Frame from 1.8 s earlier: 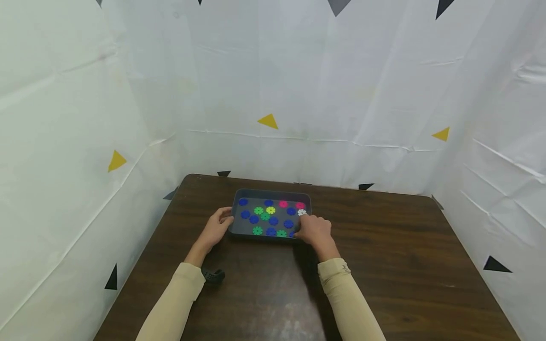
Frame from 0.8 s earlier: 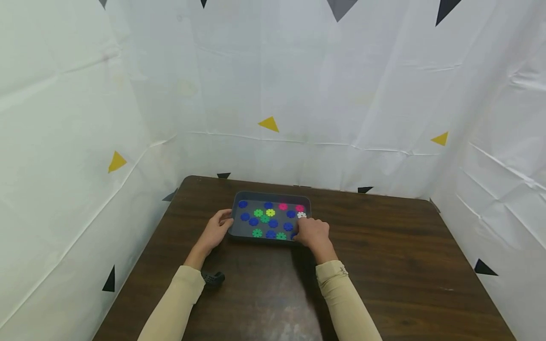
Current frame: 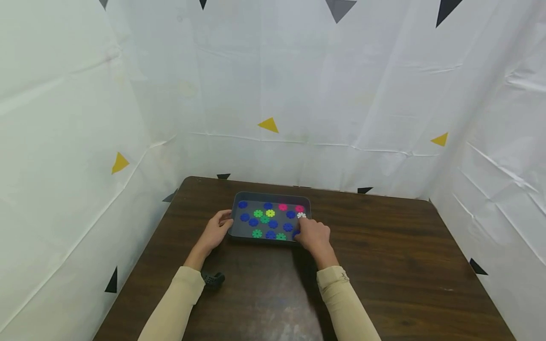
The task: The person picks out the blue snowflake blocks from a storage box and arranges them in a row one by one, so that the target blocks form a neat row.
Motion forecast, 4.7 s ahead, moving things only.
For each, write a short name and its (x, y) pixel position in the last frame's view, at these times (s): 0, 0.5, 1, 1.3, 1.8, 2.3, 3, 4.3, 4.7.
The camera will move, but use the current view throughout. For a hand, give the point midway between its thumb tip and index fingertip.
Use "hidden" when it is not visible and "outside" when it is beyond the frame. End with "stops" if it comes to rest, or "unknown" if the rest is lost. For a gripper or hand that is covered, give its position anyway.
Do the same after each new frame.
blue snowflake block: (295, 233) (296, 233) (295, 233) (296, 232) (300, 226) (307, 219) (320, 217) (325, 226) (325, 226)
right hand: (298, 230) (300, 226) (300, 226) (299, 227) (302, 221) (310, 218) (323, 216) (329, 224) (329, 225)

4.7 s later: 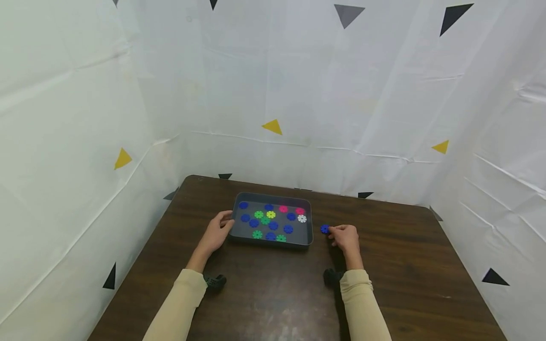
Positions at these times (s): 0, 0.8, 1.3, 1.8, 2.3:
right hand: (329, 228) (330, 225) (324, 216) (306, 214) (294, 220)

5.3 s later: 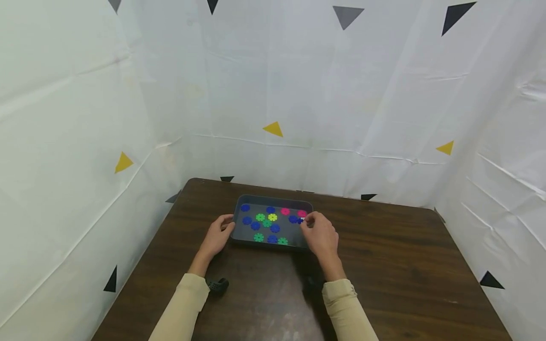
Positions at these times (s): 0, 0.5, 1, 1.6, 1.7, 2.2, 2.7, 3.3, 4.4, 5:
blue snowflake block: (300, 221) (312, 221) (326, 225) (337, 226) (338, 228) (340, 233) (337, 233) (337, 234) (337, 233) hidden
right hand: (305, 220) (318, 221) (331, 223) (341, 225) (341, 227) (343, 230) (341, 230) (341, 230) (333, 222) (313, 218)

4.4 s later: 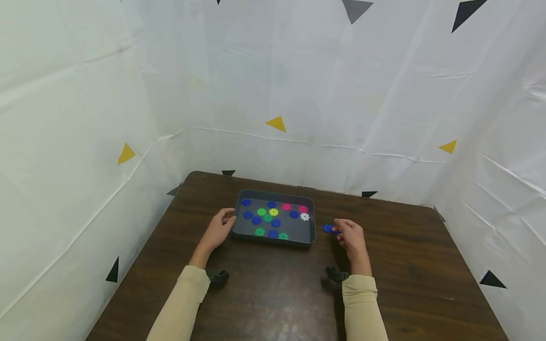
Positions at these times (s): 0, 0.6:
right hand: (333, 219) (314, 215)

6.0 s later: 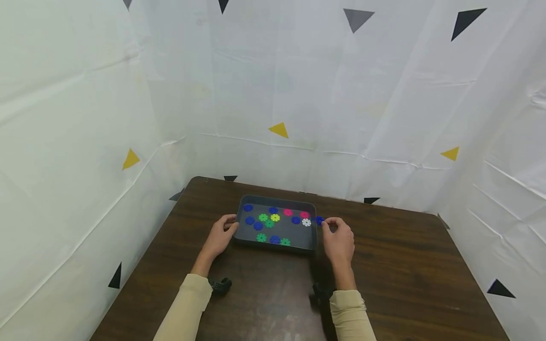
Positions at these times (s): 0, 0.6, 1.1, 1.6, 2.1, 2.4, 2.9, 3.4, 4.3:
blue snowflake block: (320, 221) (338, 222) (348, 227) (352, 235) (348, 237) stops
right hand: (324, 220) (342, 222) (352, 225) (355, 234) (352, 238) (351, 238) (354, 236) (341, 230) (289, 228)

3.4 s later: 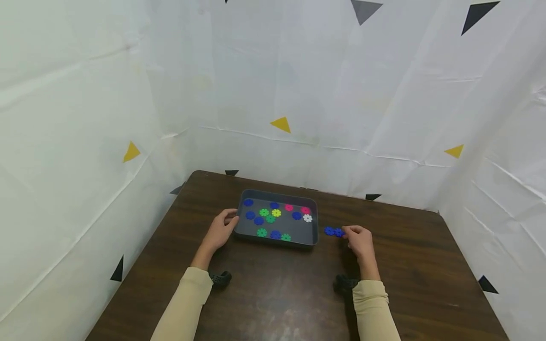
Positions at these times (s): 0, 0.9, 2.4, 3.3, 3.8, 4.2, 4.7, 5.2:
right hand: (342, 226) (290, 224) (282, 229) (279, 229) stops

